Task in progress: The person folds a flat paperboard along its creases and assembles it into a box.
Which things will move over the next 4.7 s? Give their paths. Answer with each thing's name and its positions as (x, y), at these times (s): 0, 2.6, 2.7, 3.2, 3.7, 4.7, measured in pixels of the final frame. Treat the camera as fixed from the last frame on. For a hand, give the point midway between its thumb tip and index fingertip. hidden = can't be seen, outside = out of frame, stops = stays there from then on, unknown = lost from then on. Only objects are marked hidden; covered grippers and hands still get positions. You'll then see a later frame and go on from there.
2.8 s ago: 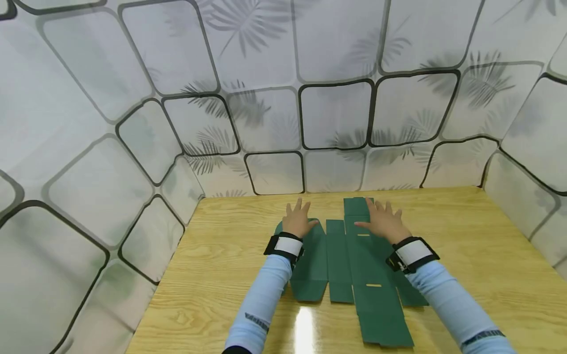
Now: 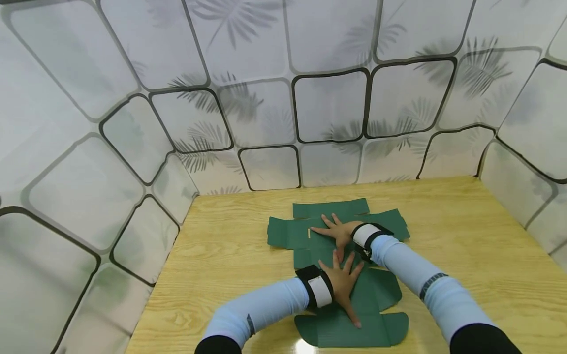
green paperboard box: (344, 267) (340, 245) stops
left hand: (362, 291) (296, 167) (296, 169) (305, 176) (313, 187) (318, 197)
right hand: (323, 243) (343, 186) (343, 185) (335, 189) (332, 188) (329, 190)

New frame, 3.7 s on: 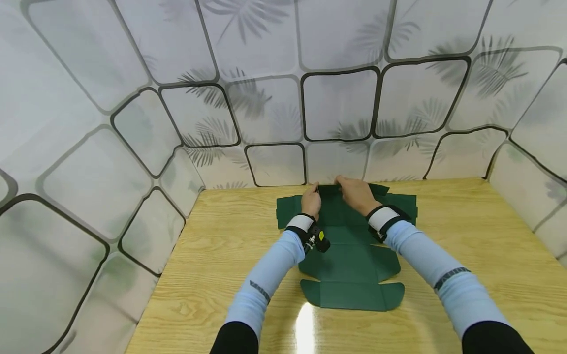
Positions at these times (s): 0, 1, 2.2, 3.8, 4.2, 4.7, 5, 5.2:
green paperboard box: (347, 243) (346, 243) (349, 246) (350, 245) (351, 247) (356, 249) stops
left hand: (319, 185) (324, 195) (315, 241) unknown
right hand: (338, 187) (335, 189) (339, 192) (339, 204) (340, 207) (339, 209) (338, 215) (339, 219)

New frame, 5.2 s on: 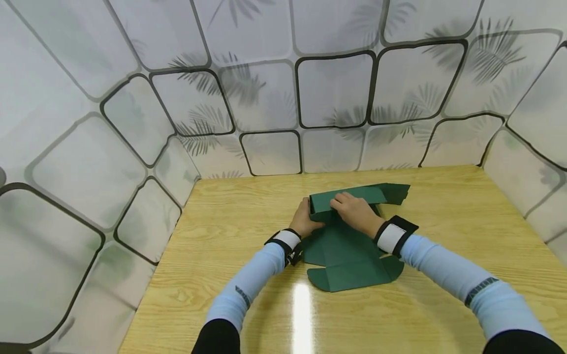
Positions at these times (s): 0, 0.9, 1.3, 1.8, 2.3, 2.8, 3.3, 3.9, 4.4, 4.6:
left hand: (319, 211) (316, 205) (312, 202) (309, 191) stops
right hand: (334, 207) (330, 208) (331, 207) (330, 192) (334, 182) (348, 181) (345, 183) (372, 215) (347, 218) (343, 224)

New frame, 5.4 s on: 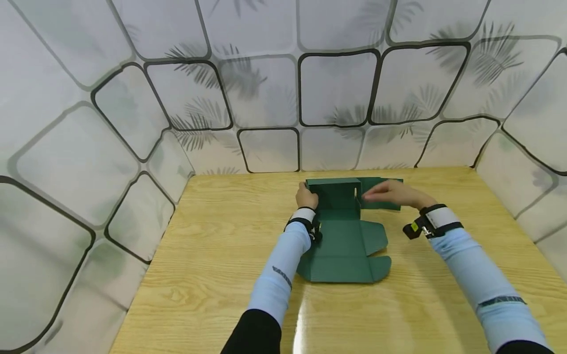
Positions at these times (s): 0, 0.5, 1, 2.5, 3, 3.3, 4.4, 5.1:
left hand: (309, 188) (308, 189) (308, 189) (307, 190) (311, 179) (311, 187) (316, 188) (346, 278)
right hand: (365, 193) (390, 167) (366, 189) (351, 188) (355, 184) (356, 190) (349, 181) (335, 192)

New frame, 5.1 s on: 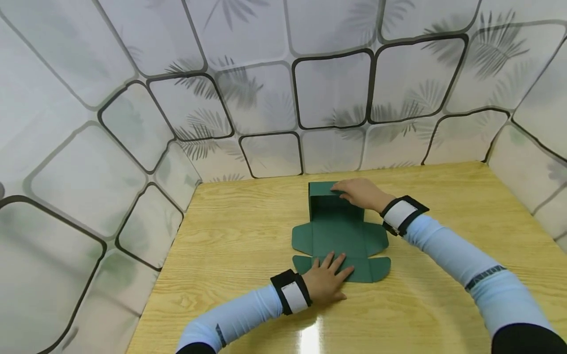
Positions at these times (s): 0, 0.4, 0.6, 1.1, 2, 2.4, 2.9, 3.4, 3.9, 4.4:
green paperboard box: (339, 231) (336, 231) (332, 230) (332, 223) (327, 208) (331, 203) stops
left hand: (350, 281) (338, 275) (327, 264) (306, 236) (300, 162) (311, 156) (314, 156) unknown
right hand: (336, 193) (344, 184) (354, 191) (369, 206) (333, 258) (325, 244) (367, 175) (359, 182) stops

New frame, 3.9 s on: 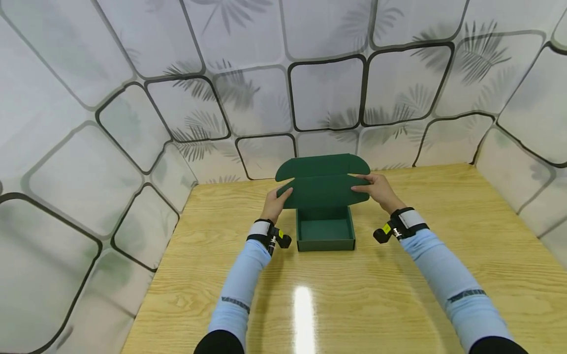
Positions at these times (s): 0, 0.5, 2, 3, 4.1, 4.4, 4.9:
green paperboard box: (323, 203) (326, 203) (326, 213) (331, 225) (329, 230) stops
left hand: (293, 186) (296, 189) (296, 200) (298, 226) (315, 239) (304, 238) (311, 240)
right hand: (353, 183) (354, 184) (354, 199) (368, 224) (337, 242) (354, 238) (343, 238)

